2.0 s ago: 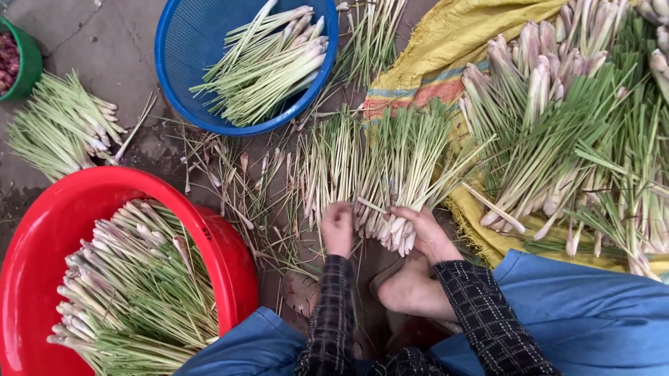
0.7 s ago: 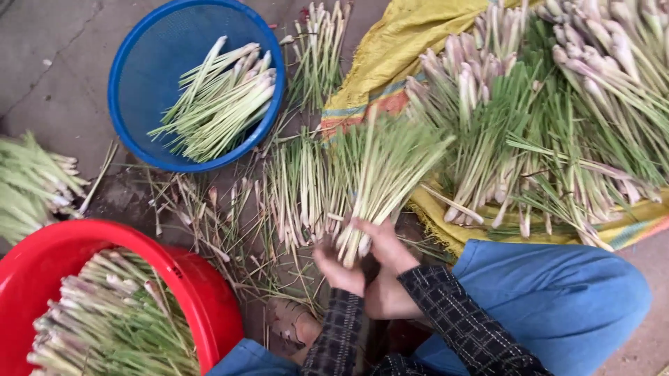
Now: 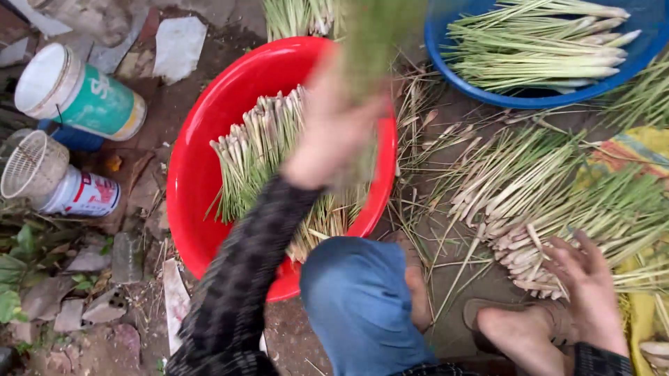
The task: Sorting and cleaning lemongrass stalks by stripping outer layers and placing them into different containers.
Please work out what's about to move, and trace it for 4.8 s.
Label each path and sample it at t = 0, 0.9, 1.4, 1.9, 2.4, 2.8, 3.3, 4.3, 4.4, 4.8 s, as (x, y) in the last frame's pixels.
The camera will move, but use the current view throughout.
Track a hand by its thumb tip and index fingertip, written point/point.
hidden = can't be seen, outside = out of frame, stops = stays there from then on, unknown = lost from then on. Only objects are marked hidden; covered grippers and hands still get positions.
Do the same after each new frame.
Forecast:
bunch of lemongrass stalks: hidden hidden hidden hidden (559, 208) (626, 239) (588, 231) (576, 221) (577, 228) (572, 218)
left hand: (388, 104)/(374, 34) (445, 157)/(441, 158) (459, 195)/(451, 183) (457, 211)/(456, 201) (479, 217)/(485, 220) (521, 210)/(523, 208) (455, 201)/(448, 197) (504, 225)/(498, 222) (509, 213)/(505, 211) (478, 205)/(470, 182)
right hand: (564, 255)/(577, 232) (488, 211)/(485, 205) (472, 192)/(471, 196) (456, 191)/(457, 200) (535, 210)/(515, 203) (583, 238)/(575, 237) (550, 241)/(546, 248) (543, 229)/(535, 232) stops

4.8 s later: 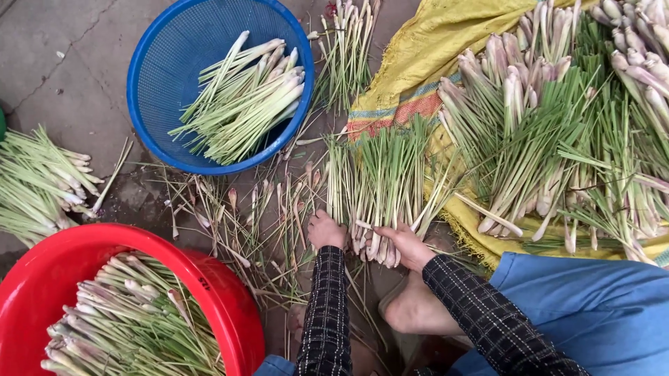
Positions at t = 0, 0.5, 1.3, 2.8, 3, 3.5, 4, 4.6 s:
bunch of lemongrass stalks: (389, 198) (392, 212) (380, 193) (398, 208) (400, 206) (425, 215) (430, 217) (391, 203)
left hand: (342, 225)/(321, 216) (337, 243)/(330, 236) (385, 262)/(372, 234) (325, 250)/(316, 244) (371, 246)/(376, 237) (339, 239)/(338, 235) (345, 226)/(338, 226) (350, 246)/(340, 251)
right hand: (378, 229)/(378, 227) (368, 243)/(372, 241) (364, 243)/(374, 235) (382, 249)/(387, 241) (385, 237)/(395, 231) (399, 243)/(402, 234) (404, 232)/(412, 227) (380, 234)/(389, 230)

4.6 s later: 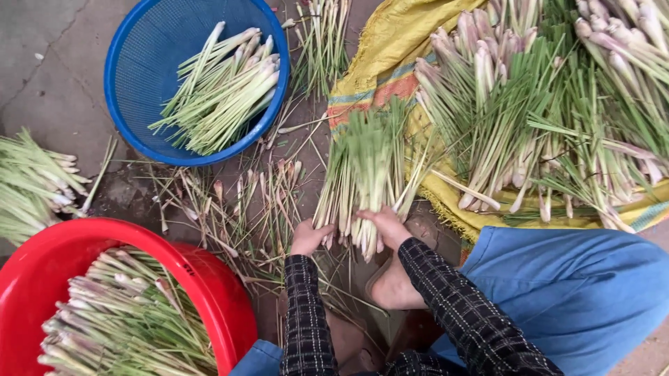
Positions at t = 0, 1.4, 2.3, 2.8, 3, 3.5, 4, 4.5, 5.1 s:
bunch of lemongrass stalks: (370, 183) outside hidden hidden hidden hidden hidden hidden hidden
bunch of lemongrass stalks: hidden hidden hidden hidden hidden hidden (408, 154) (445, 151) (390, 166)
loose pile of thin lemongrass stalks: hidden hidden (351, 178) (351, 178) (353, 173) (306, 180) (301, 190) stops
left hand: (333, 228)/(324, 234) outside unknown
right hand: (361, 214)/(371, 210) (335, 297)/(319, 271) (371, 202)/(387, 196) (383, 199)/(395, 187) (395, 186)/(403, 179) (386, 191)/(397, 183) (401, 196)/(401, 195) (419, 181)/(422, 178) (382, 209)/(397, 206)

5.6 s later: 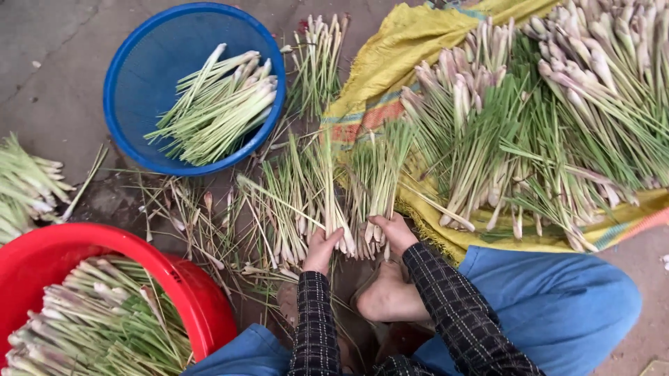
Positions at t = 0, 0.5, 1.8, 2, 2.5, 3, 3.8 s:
bunch of lemongrass stalks: (385, 188) (365, 196) (365, 224) (359, 226) outside hidden hidden
left hand: (336, 230)/(328, 224) (372, 255)/(355, 235) (266, 237)/(267, 225) (372, 244)/(373, 230) outside (100, 333)/(78, 302) (375, 247)/(358, 231)
right hand: (364, 219)/(367, 218) (353, 228)/(358, 227) (372, 270)/(357, 262) (387, 279)/(379, 250) (392, 204)/(391, 195) (380, 223)/(390, 228) (368, 225)/(370, 220)

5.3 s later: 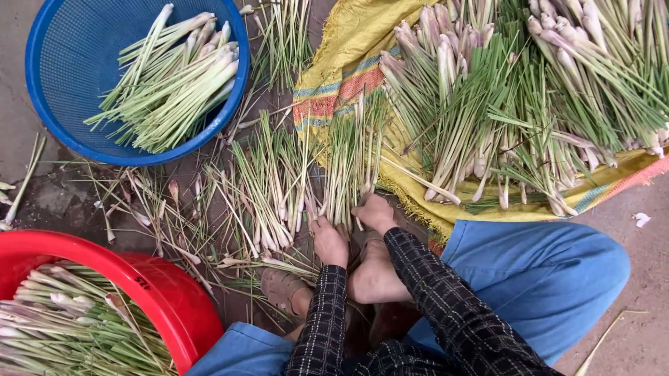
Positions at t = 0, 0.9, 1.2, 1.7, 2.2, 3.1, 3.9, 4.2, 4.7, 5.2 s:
bunch of thin lemongrass stalks: hidden (393, 171) (363, 167) (403, 162) (383, 170) (392, 197) (402, 173) (380, 181) (379, 173) (356, 185)
left hand: (341, 226)/(326, 220) (343, 229)/(332, 224) (350, 226)/(344, 224) (293, 209)/(286, 199) (325, 210)/(324, 208) (363, 175)/(308, 141) (347, 223)/(339, 223) (355, 234)/(348, 230) (392, 241)/(375, 218) (291, 232)/(270, 232)
right hand: (354, 211)/(361, 208) (380, 189)/(390, 194) (358, 203)/(363, 209) (394, 175)/(382, 173) (369, 196)/(363, 194) (399, 246)/(388, 259) (391, 216)/(389, 207) (376, 210)/(371, 210) (371, 200)/(375, 201) (356, 210)/(358, 219)

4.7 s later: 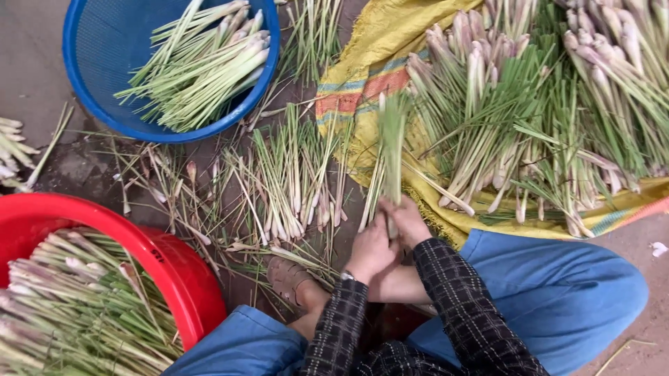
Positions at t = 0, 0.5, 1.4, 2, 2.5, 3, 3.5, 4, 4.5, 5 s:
bunch of thin lemongrass stalks: (392, 172) (368, 182) (375, 184) (378, 172) (353, 188) (342, 188) (357, 192) (358, 194) (369, 189) (370, 185)
left hand: (400, 240)/(384, 217) (300, 224)/(280, 223) (320, 198)/(308, 190) (316, 213)/(311, 223) (359, 236)/(355, 231) (279, 213)/(263, 206) (327, 230)/(319, 227) (352, 240)/(347, 238) (319, 212)/(309, 208) (318, 208)/(321, 206)
right hand: (381, 198)/(385, 200) (366, 207)/(367, 216) (355, 208)/(359, 212) (365, 194)/(370, 194) (341, 215)/(351, 211) (331, 209)/(337, 204) (344, 215)/(349, 215) (349, 220)/(357, 218) (353, 218)/(355, 209) (355, 215)/(358, 206)

